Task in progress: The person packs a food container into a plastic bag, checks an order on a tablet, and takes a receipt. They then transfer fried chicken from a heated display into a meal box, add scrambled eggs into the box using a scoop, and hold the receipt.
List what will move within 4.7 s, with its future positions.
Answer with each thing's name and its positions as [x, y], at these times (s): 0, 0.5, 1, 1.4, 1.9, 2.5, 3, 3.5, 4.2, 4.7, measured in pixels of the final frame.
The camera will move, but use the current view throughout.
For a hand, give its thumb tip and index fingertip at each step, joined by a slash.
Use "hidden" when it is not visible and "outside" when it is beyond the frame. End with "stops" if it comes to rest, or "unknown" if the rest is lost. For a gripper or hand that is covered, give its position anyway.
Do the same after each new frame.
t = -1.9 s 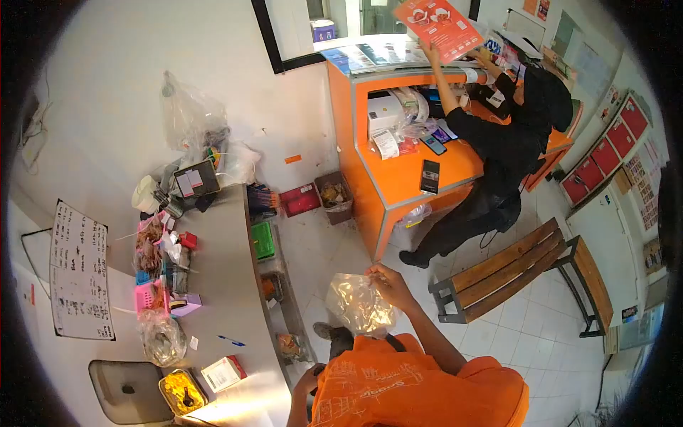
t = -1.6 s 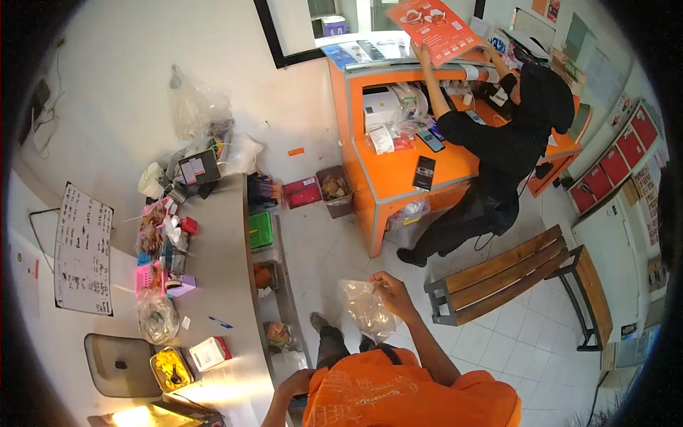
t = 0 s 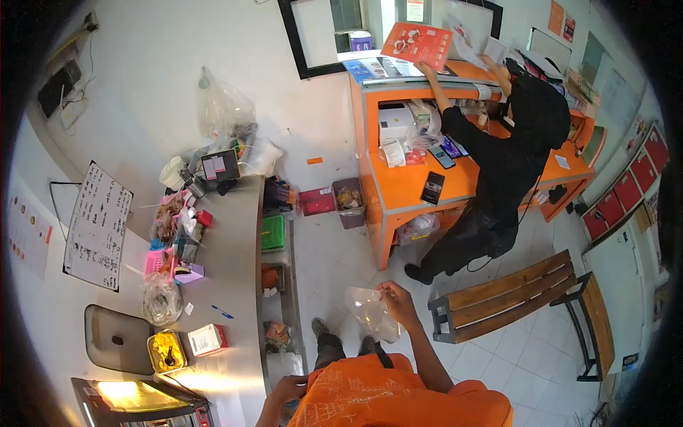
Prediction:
clear plastic bag: [372, 314] [376, 312] [365, 315] [338, 303] [326, 287] [319, 315] [312, 314] [302, 326] [267, 291] [294, 352]
left hand: [313, 382]/[313, 377] [314, 380]/[314, 374] [313, 373]/[307, 370] [333, 314]/[317, 293] [290, 277]/[298, 273] [288, 313]/[289, 316] [301, 318]/[290, 308] [275, 315]/[267, 311] [230, 332]/[213, 318] [263, 368]/[264, 366]
right hand: [383, 289]/[379, 287] [385, 289]/[381, 288] [382, 288]/[378, 287] [350, 288]/[355, 281] [357, 293]/[356, 292] [348, 301]/[354, 300] [339, 308]/[342, 299] [347, 315]/[346, 296] [314, 281]/[311, 270] [314, 322]/[308, 313]

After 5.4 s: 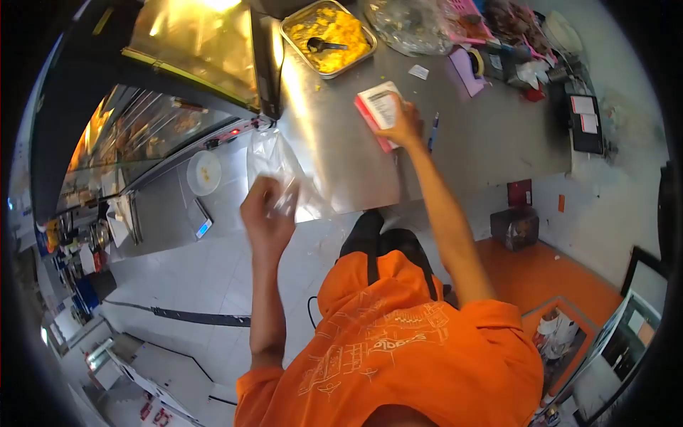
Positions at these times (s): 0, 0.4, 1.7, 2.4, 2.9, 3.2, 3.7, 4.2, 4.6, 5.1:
clear plastic bag: [277, 171] [347, 115] [424, 149] [446, 155] [406, 113] [424, 97] [428, 84] [425, 86] [429, 89] [385, 114]
red and white food box: [382, 113] [404, 193] [417, 123] [425, 100] [381, 113] stops
left hand: [297, 185]/[280, 190] [368, 108]/[352, 106] [370, 140]/[365, 139] [416, 243]/[411, 236] [360, 122]/[360, 107] [354, 81]/[355, 69] [376, 78]/[375, 76] [375, 86]/[373, 82] [392, 94]/[380, 81] [346, 128]/[337, 108]
right hand: [379, 131]/[394, 90] [423, 215]/[407, 143] [409, 134]/[452, 117] [421, 74]/[446, 111] [445, 105]/[466, 82] [466, 70]/[466, 63] [531, 70]/[535, 77] [558, 73]/[559, 74] [453, 67]/[456, 61] [356, 125]/[348, 122]

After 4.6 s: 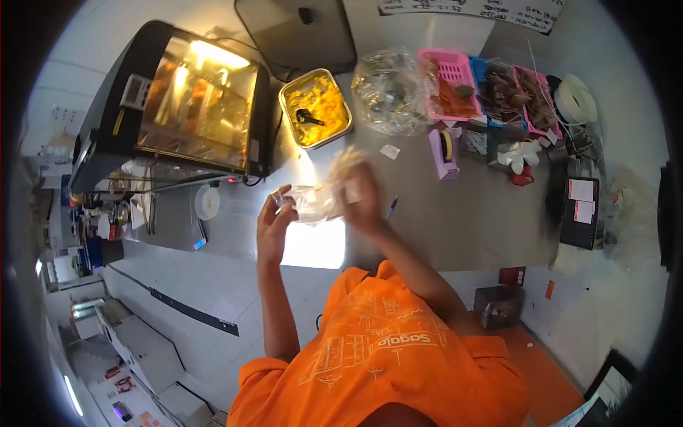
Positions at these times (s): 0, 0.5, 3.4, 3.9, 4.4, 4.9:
clear plastic bag: [318, 200] [301, 208] [331, 170] [284, 152] [333, 155] [295, 201]
red and white food box: [329, 199] [329, 199] [329, 199] [321, 161] [342, 182] [364, 205]
left hand: [289, 202]/[290, 186] [259, 220]/[262, 202] [325, 166]/[313, 166] [285, 133]/[288, 105] [318, 137]/[321, 113] [298, 202]/[302, 213]
right hand: [337, 182]/[343, 175] [287, 210]/[285, 205] [356, 196]/[390, 156] [354, 182]/[310, 156] [342, 203]/[363, 150] [467, 214]/[458, 221]

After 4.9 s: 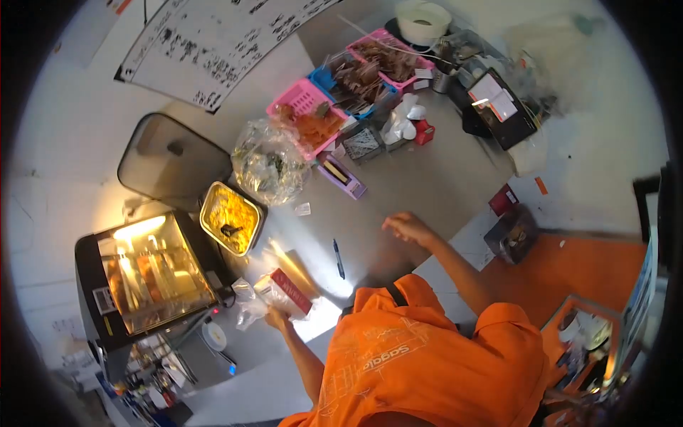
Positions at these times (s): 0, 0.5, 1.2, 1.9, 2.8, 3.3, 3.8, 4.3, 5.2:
clear plastic bag: [265, 299] [276, 294] [286, 289] [286, 289] [314, 280] [316, 283] [314, 284] [312, 284] [300, 282]
left hand: [266, 298]/[276, 304] [279, 296]/[280, 302] [281, 300]/[278, 299] [284, 299]/[282, 297] [310, 294]/[311, 283] [309, 296]/[305, 282] [303, 293]/[299, 281] [311, 289]/[303, 283] [306, 281]/[304, 279]
right hand: [387, 215]/[385, 225] [355, 139]/[361, 141] [351, 134]/[360, 137] [343, 173]/[341, 170] [304, 250]/[304, 249] [308, 276]/[304, 273] stops

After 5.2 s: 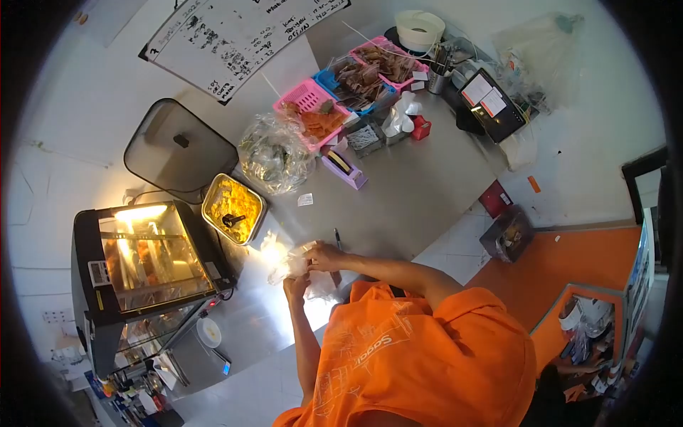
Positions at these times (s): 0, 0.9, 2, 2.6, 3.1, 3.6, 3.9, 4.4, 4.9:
clear plastic bag: [301, 269] [297, 273] [297, 268] [294, 277] [301, 273] [295, 278] [286, 300] [247, 333] [236, 336]
red and white food box: [309, 262] [309, 262] [309, 262] [309, 262] [298, 260] [296, 268] [282, 292] [246, 326] [236, 329]
left hand: [307, 268]/[305, 267] [304, 271]/[304, 266] [302, 267]/[305, 268] [299, 274]/[302, 272] [308, 274]/[309, 273] [302, 278]/[305, 278] [290, 300]/[296, 300] [250, 337]/[256, 334] [237, 340]/[245, 335]
right hand: [308, 266]/[307, 262] [313, 282]/[309, 279] [310, 275]/[307, 274] [301, 277]/[304, 280] [300, 275]/[305, 278] [298, 280]/[304, 281] [290, 300]/[294, 300] [251, 334]/[255, 334] [238, 338]/[242, 338]

